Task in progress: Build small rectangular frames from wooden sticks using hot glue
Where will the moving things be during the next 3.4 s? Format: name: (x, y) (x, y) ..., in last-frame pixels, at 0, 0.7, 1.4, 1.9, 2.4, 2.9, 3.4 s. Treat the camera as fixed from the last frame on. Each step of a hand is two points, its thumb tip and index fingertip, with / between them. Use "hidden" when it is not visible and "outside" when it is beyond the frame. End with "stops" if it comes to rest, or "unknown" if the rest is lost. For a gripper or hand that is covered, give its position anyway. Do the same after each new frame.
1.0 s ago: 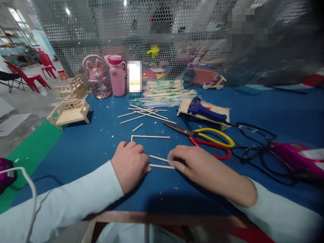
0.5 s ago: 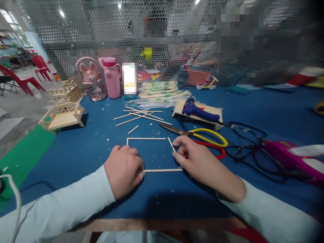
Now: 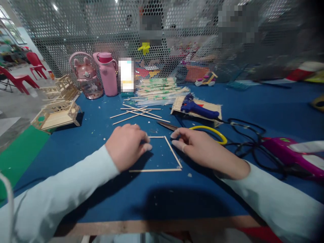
thin wooden stick: (173, 152) (172, 152) (168, 152) (167, 152) (165, 151) (164, 147) (165, 152)
thin wooden stick: (148, 137) (149, 138) (134, 138) stops
left hand: (172, 147)/(170, 146) (176, 138)/(175, 139) (174, 171)/(175, 173) (174, 175)/(173, 175) (191, 162)/(191, 163) (192, 158)/(194, 160) (191, 160)/(193, 161)
right hand: (195, 142)/(195, 141) (192, 143)/(189, 140) (205, 163)/(195, 162) (202, 163)/(187, 160) (201, 169)/(203, 172) (197, 164)/(197, 168) (214, 151)/(218, 160)

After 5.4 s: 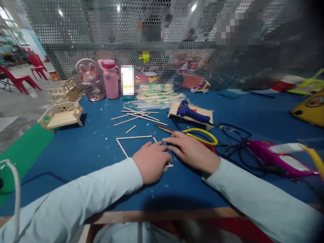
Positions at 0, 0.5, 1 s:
left hand: (188, 166)/(191, 164) (186, 168)/(191, 164) (192, 171)/(193, 163)

